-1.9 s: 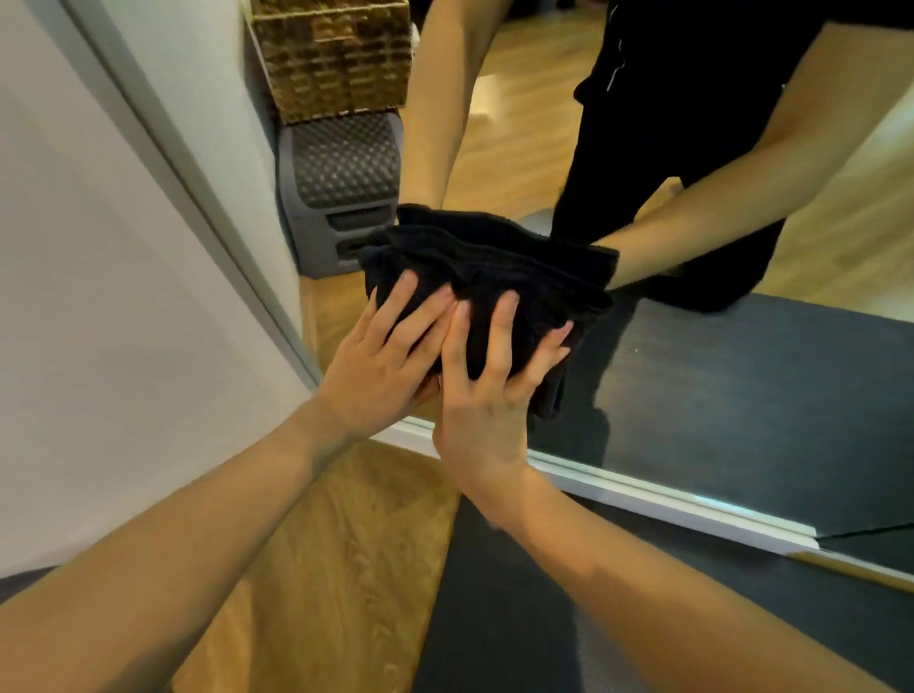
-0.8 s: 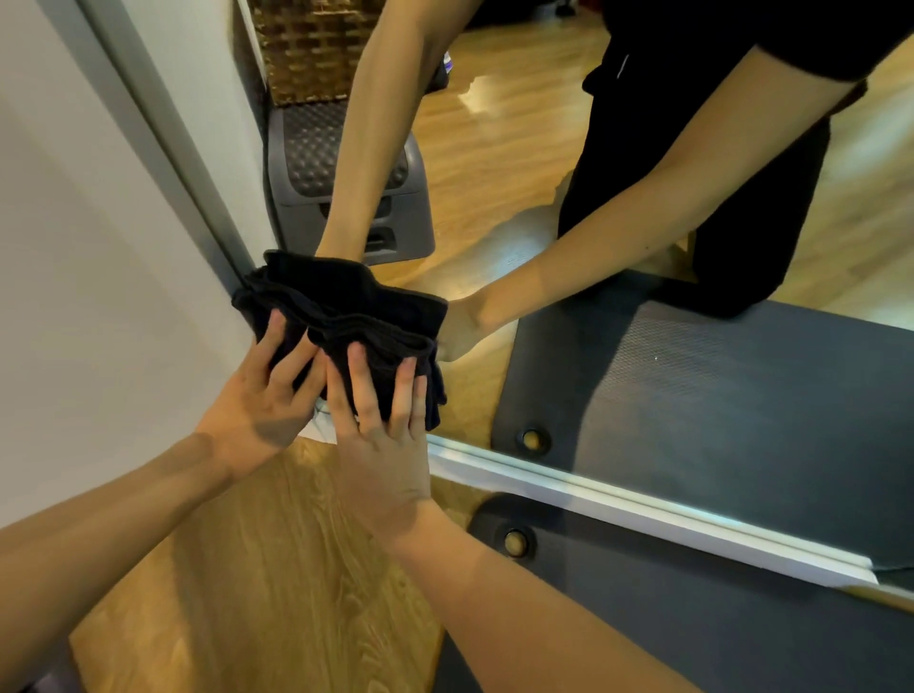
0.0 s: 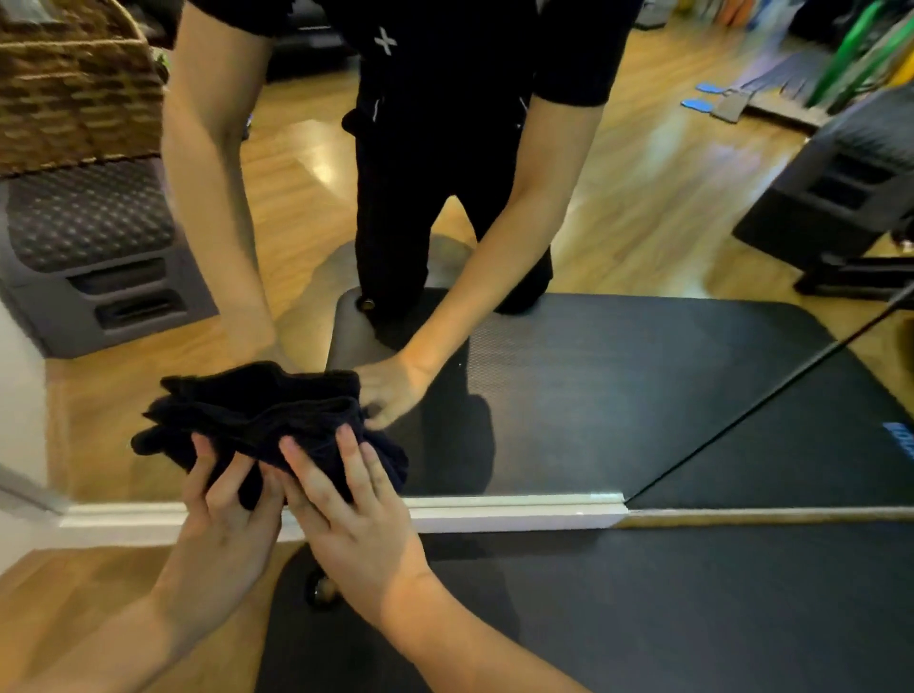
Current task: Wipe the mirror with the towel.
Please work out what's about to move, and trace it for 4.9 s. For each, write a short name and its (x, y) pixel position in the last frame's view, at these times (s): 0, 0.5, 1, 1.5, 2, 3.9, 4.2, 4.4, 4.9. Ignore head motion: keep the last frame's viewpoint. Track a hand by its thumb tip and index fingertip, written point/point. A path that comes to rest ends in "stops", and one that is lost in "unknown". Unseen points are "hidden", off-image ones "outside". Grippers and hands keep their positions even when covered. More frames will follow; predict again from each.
black folded towel: (271, 446) (531, 422) (609, 428) (596, 474) (530, 485) hidden (96, 525) (102, 527) outside
left hand: (256, 489)/(266, 450) (521, 473)/(531, 438) (586, 463)/(602, 418) (559, 515)/(617, 476) (465, 537)/(523, 488) unknown
right hand: (311, 500)/(287, 455) (593, 478)/(585, 434) (675, 467)/(671, 431) (620, 535)/(617, 480) (537, 573)/(538, 494) unknown

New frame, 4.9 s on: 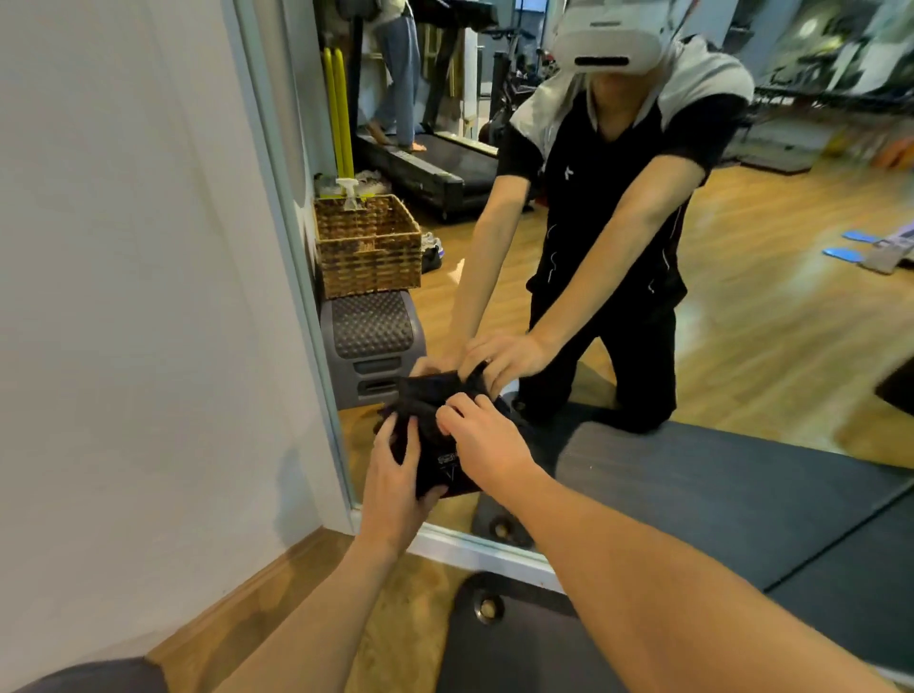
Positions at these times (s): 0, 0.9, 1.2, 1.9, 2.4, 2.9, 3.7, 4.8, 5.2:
black folded towel: (437, 440) outside hidden hidden hidden hidden hidden hidden hidden

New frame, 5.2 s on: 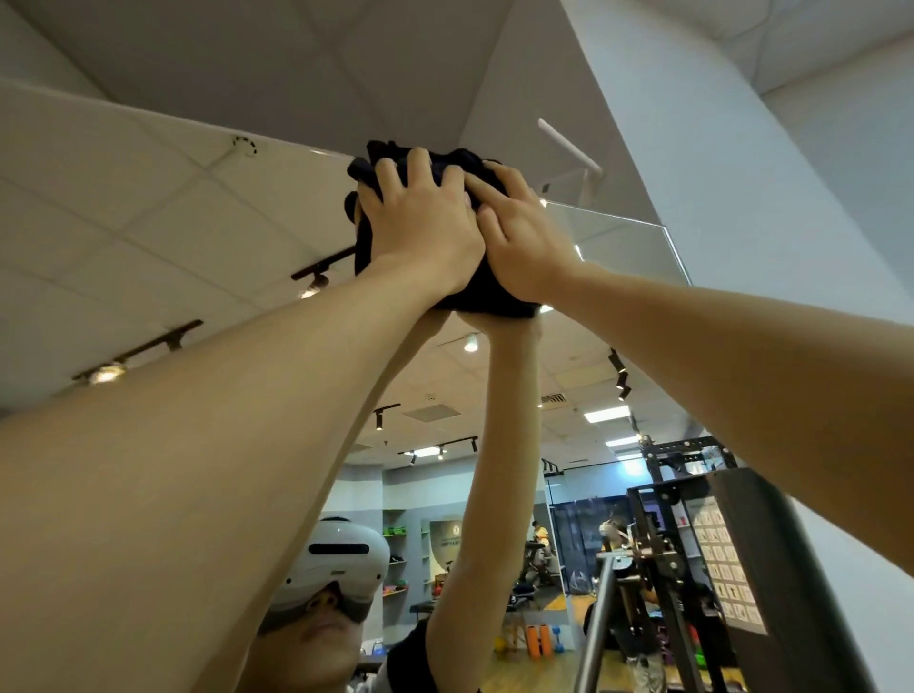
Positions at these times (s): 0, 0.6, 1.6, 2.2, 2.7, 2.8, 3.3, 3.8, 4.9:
black folded towel: (447, 231) (610, 261) (668, 332) (644, 276) (662, 336) (639, 338) (428, 306) (64, 244) outside
left hand: (460, 195)/(445, 182) (632, 240)/(615, 213) (702, 324)/(661, 293) (663, 257)/(641, 237) (672, 326)/(655, 287) (649, 328)/(634, 286) (421, 286)/(421, 242) (28, 212)/(66, 165) outside
right hand: (478, 204)/(459, 172) (650, 247)/(617, 217) (708, 325)/(682, 286) (688, 267)/(659, 234) (700, 330)/(672, 286) (680, 332)/(653, 285) (443, 293)/(443, 241) (43, 224)/(106, 176) outside

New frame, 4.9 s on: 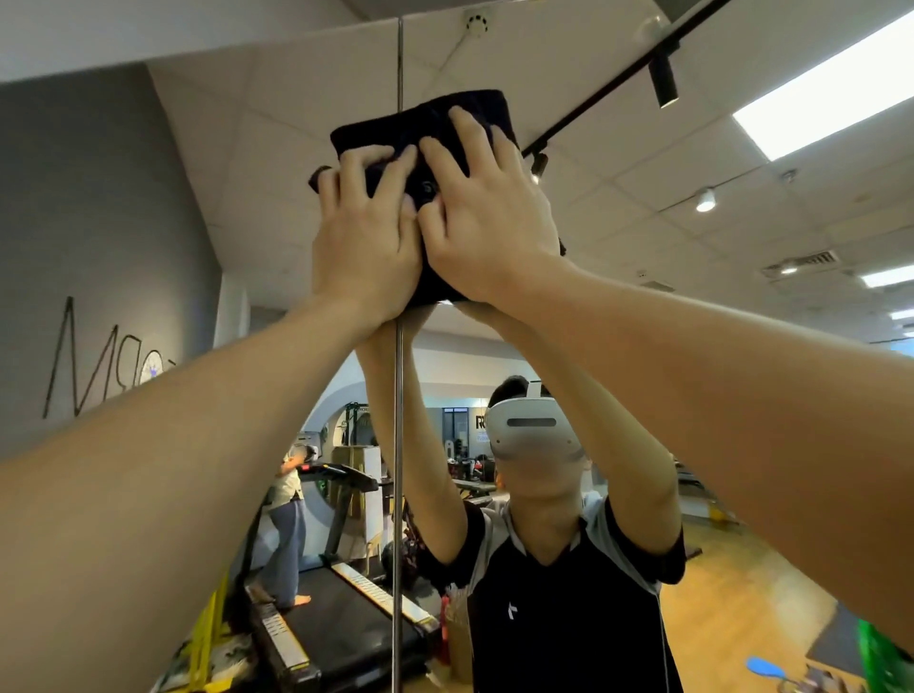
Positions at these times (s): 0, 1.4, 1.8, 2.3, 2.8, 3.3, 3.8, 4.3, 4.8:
black folded towel: (431, 200) (563, 234) (724, 217) outside outside outside outside outside outside
left hand: (400, 199)/(402, 152) (554, 240)/(544, 182) (726, 220)/(709, 161) outside outside outside outside outside outside
right hand: (426, 193)/(435, 145) (586, 235)/(582, 178) (773, 213)/(751, 157) outside outside outside outside outside outside

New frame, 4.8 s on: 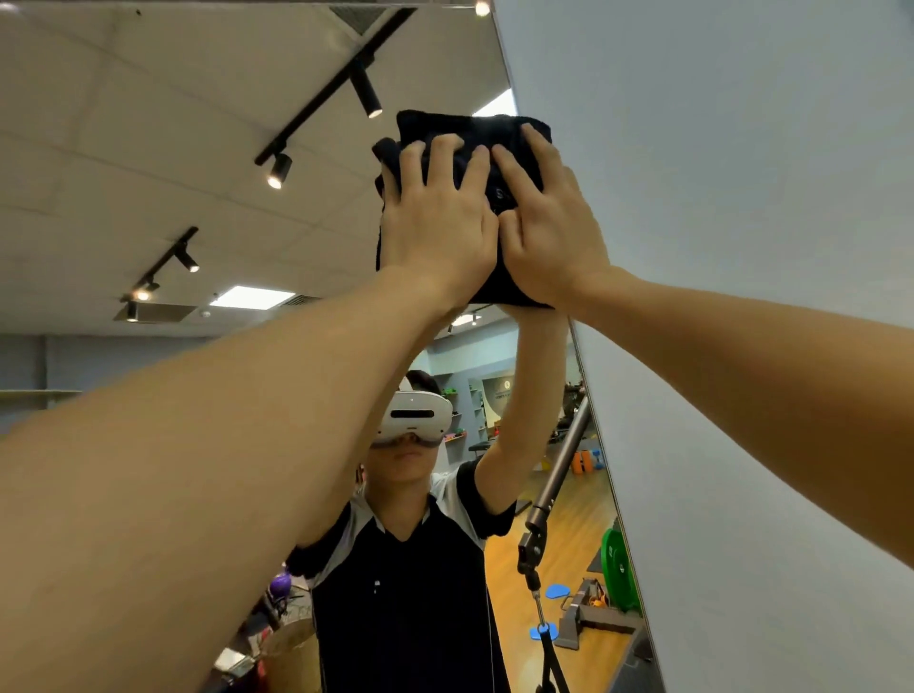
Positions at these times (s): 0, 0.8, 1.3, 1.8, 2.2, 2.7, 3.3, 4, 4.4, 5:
black folded towel: (468, 212) (465, 292) (506, 374) (456, 412) (293, 452) outside outside outside outside outside
left hand: (471, 197)/(464, 147) (482, 304)/(458, 247) (522, 394)/(504, 329) (442, 441)/(433, 364) (257, 488)/(260, 398) outside outside outside outside outside
right hand: (498, 198)/(499, 141) (516, 303)/(495, 241) (559, 394)/(545, 327) (489, 437)/(478, 353) (319, 478)/(309, 385) outside outside outside outside outside

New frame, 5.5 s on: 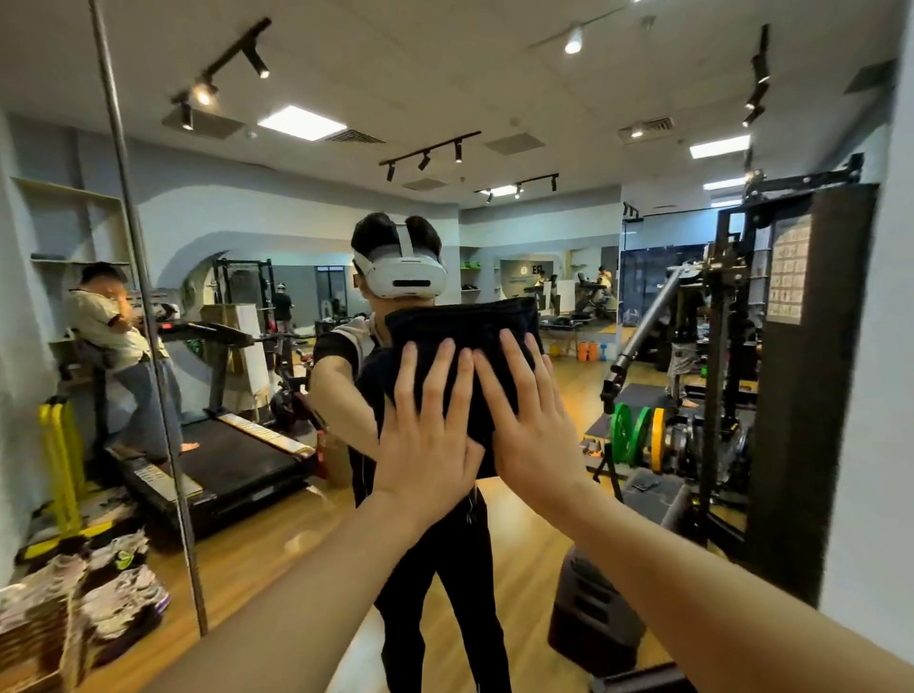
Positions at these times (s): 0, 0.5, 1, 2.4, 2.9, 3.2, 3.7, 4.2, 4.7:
black folded towel: (457, 389) (514, 160) (531, 259) (793, 222) (814, 230) (815, 300) (808, 344) (721, 368) (605, 389)
left hand: (463, 429)/(455, 352) (513, 183)/(510, 99) (545, 294)/(527, 215) (823, 256)/(803, 184) (843, 270)/(828, 201) (839, 340)/(830, 272) (809, 388)/(812, 322) (705, 418)/(713, 349) (575, 437)/(591, 365)
right hand: (483, 399)/(483, 349) (551, 172)/(546, 100) (566, 283)/(560, 212) (837, 241)/(832, 186) (851, 254)/(855, 203) (846, 320)/(850, 275) (823, 377)/(833, 322) (734, 396)/(742, 344) (614, 420)/(622, 358)

